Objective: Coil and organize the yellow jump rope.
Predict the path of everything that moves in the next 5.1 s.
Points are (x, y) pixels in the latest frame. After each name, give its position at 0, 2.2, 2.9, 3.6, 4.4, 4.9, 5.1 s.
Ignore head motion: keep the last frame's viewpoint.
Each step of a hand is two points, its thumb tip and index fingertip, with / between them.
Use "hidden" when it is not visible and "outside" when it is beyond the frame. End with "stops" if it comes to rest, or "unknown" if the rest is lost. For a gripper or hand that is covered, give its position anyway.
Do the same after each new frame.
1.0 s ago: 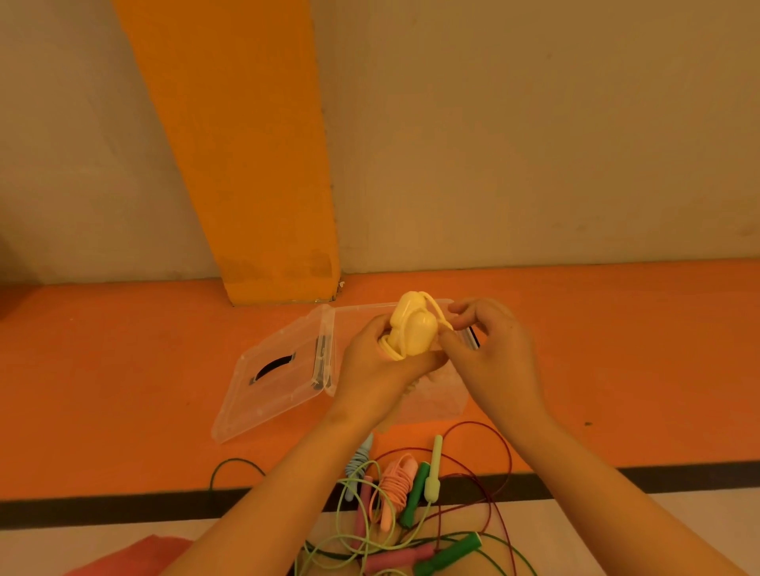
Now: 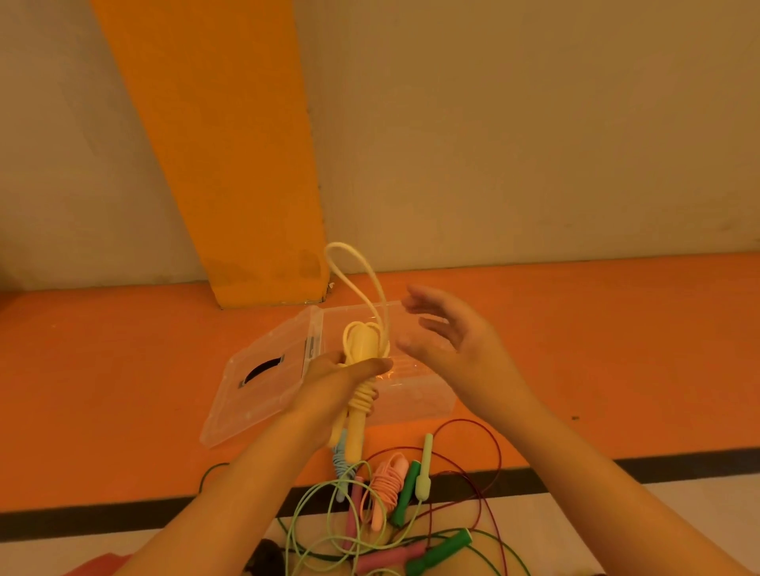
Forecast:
yellow jump rope: (360, 378) (396, 416) (398, 408) (384, 386) (389, 381) (391, 369) (394, 367)
left hand: (392, 362)/(377, 362) (414, 383)/(413, 376) (450, 400)/(417, 381) (404, 333)/(403, 353) (386, 332)/(392, 335) (392, 337)/(399, 314) (389, 331)/(387, 325)
right hand: (396, 338)/(402, 290) (365, 403)/(358, 361) (410, 306)/(399, 289) (416, 324)/(413, 327) (399, 342)/(396, 333) (404, 342)/(398, 320) (397, 344)/(431, 299)

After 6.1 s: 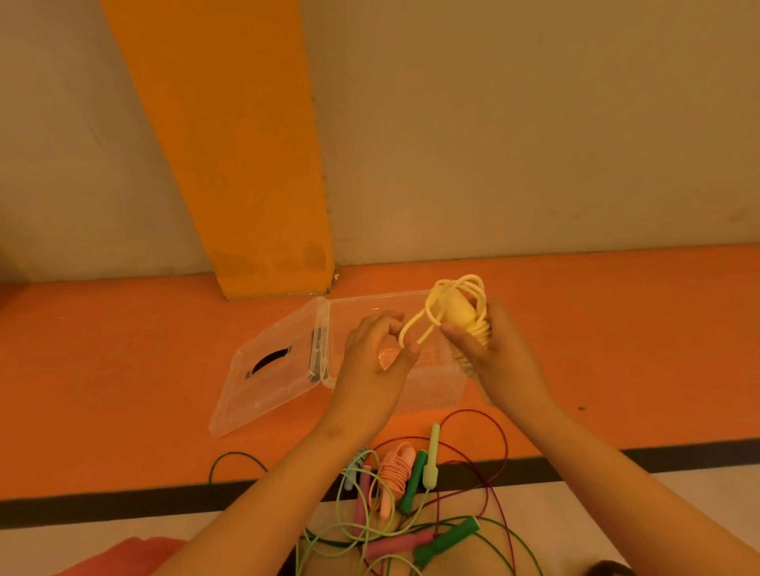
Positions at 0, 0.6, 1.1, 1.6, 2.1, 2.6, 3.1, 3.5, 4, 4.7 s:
yellow jump rope: (464, 330) (493, 335) (451, 347) (459, 359) (458, 369) (461, 369) (460, 371) (457, 377) (451, 356) (455, 365)
left hand: (415, 342)/(414, 342) (415, 370)/(403, 347) (439, 341)/(440, 338) (444, 344)/(447, 354) (439, 356)/(445, 360) (429, 350)/(447, 335) (434, 345)/(441, 328) (429, 356)/(442, 346) (434, 339)/(438, 351) (441, 354)/(442, 352)
right hand: (443, 321)/(459, 301) (469, 335)/(485, 319) (442, 332)/(438, 324) (444, 333)/(449, 316) (455, 327)/(448, 328) (450, 328)/(435, 338) (445, 332)/(447, 334) (433, 344)/(443, 334) (428, 346)/(446, 328) (436, 362)/(431, 321)

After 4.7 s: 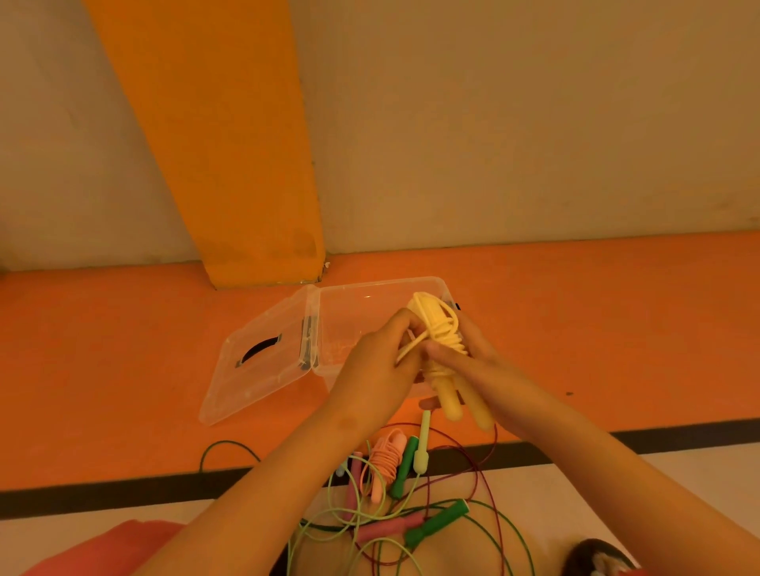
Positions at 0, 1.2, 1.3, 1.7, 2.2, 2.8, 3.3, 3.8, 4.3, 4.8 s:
yellow jump rope: (444, 350) (433, 323) (433, 323) (437, 320) (435, 329) (435, 327) (433, 325) (413, 340) (421, 347) (424, 336)
left hand: (430, 340)/(431, 338) (488, 407)/(414, 276) (483, 403)/(417, 279) (474, 384)/(425, 284) (410, 325)/(418, 319) (405, 313)/(413, 324) (407, 315)/(422, 313) (400, 314)/(403, 313) (424, 328)/(418, 306) (426, 332)/(416, 304)
right hand: (425, 347)/(420, 307) (446, 305)/(426, 283) (446, 307)/(428, 287) (442, 308)/(428, 292) (445, 313)/(426, 296) (438, 320)/(420, 311) (444, 312)/(415, 307) (424, 328)/(412, 305) (425, 325)/(416, 303) (433, 307)/(427, 294)

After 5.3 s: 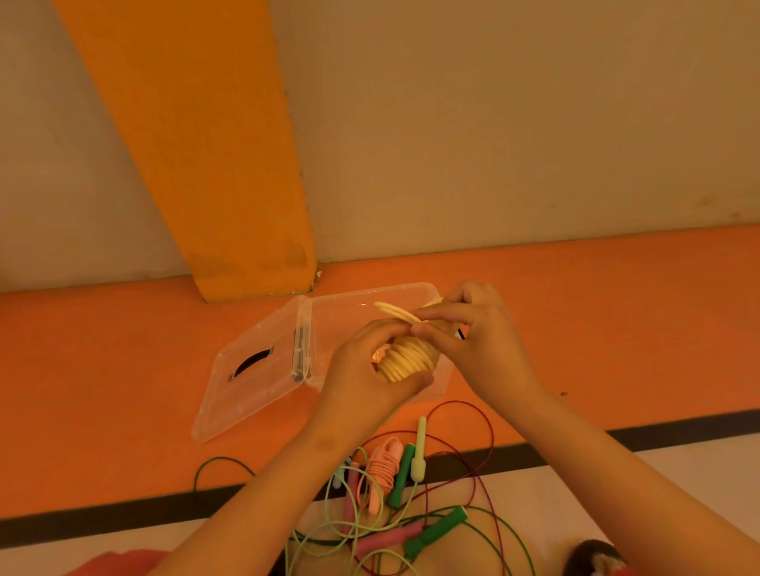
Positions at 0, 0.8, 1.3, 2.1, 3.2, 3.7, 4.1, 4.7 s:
yellow jump rope: (407, 353) (418, 358) (424, 354) (416, 353) (398, 337) (409, 338) (403, 326) (390, 327)
left hand: (432, 374)/(425, 327) (414, 349)/(415, 335) (438, 384)/(424, 332) (428, 383)/(412, 335) (420, 361)/(400, 310) (420, 371)/(422, 314) (421, 347)/(407, 307) (402, 336)/(403, 319)
right hand: (410, 323)/(408, 310) (432, 307)/(420, 291) (434, 303)/(448, 282) (437, 316)/(436, 311) (417, 332)/(420, 326) (415, 328)/(421, 331) (428, 314)/(424, 316) (412, 313)/(408, 309)

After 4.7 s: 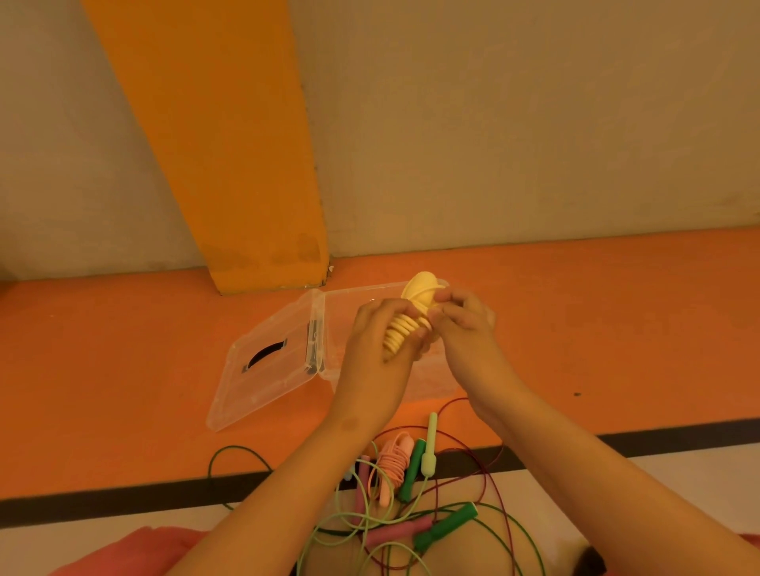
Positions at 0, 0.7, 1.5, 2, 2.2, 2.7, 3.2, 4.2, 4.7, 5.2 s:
yellow jump rope: (410, 321) (400, 308) (428, 325) (440, 327) (441, 331) (425, 326) (430, 324) (445, 313) (429, 302) (431, 304)
left hand: (421, 331)/(423, 313) (408, 323)/(403, 319) (412, 314)/(419, 327) (420, 332)/(430, 344) (417, 334)/(426, 343) (409, 314)/(417, 327) (409, 314)/(407, 330) (411, 338)/(415, 328) (391, 334)/(414, 333) (403, 332)/(401, 314)
right hand: (431, 307)/(428, 304) (417, 328)/(402, 311) (418, 300)/(416, 305) (442, 269)/(415, 300) (444, 299)/(425, 321) (424, 297)/(416, 290) (407, 330)/(405, 309) (421, 325)/(437, 285) (419, 326)/(426, 290) (407, 327)/(433, 292)

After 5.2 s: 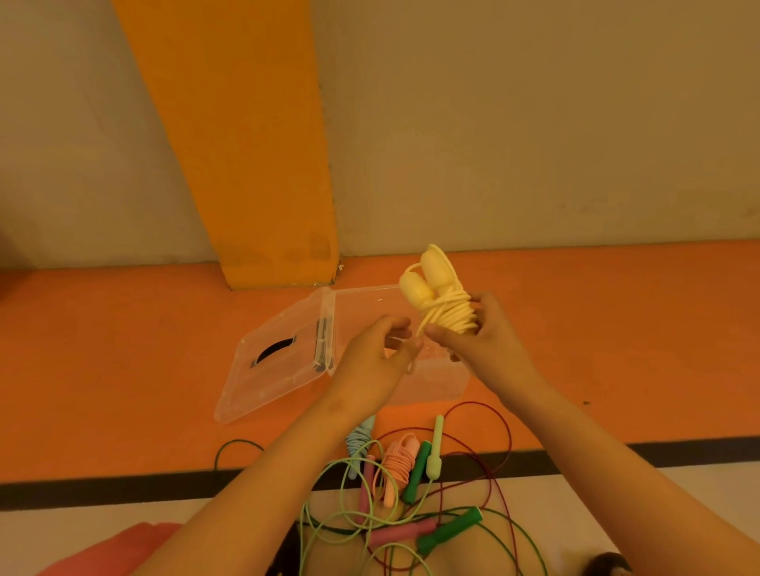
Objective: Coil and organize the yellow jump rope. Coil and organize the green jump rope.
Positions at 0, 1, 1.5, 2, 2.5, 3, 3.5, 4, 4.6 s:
yellow jump rope: (446, 306) (413, 379) (396, 436) (394, 428) stops
light green jump rope: (365, 506) (365, 506) (365, 506) (365, 506) (365, 506) (365, 506) (365, 506) (374, 515) (373, 536)
left hand: (419, 333)/(416, 315) (399, 393)/(393, 371) (381, 456)/(379, 437) (393, 448)/(391, 420) (401, 491)/(395, 479) (427, 522)/(416, 515) (410, 527)/(413, 518) (418, 501)/(421, 503) (404, 520)/(388, 496)
right hand: (422, 328)/(449, 294) (410, 381)/(414, 369) (398, 436)/(400, 430) (402, 444)/(399, 426) (439, 474)/(437, 465) (424, 512)/(422, 496) (428, 529)/(405, 508) (429, 531)/(427, 506) (410, 515)/(407, 517)

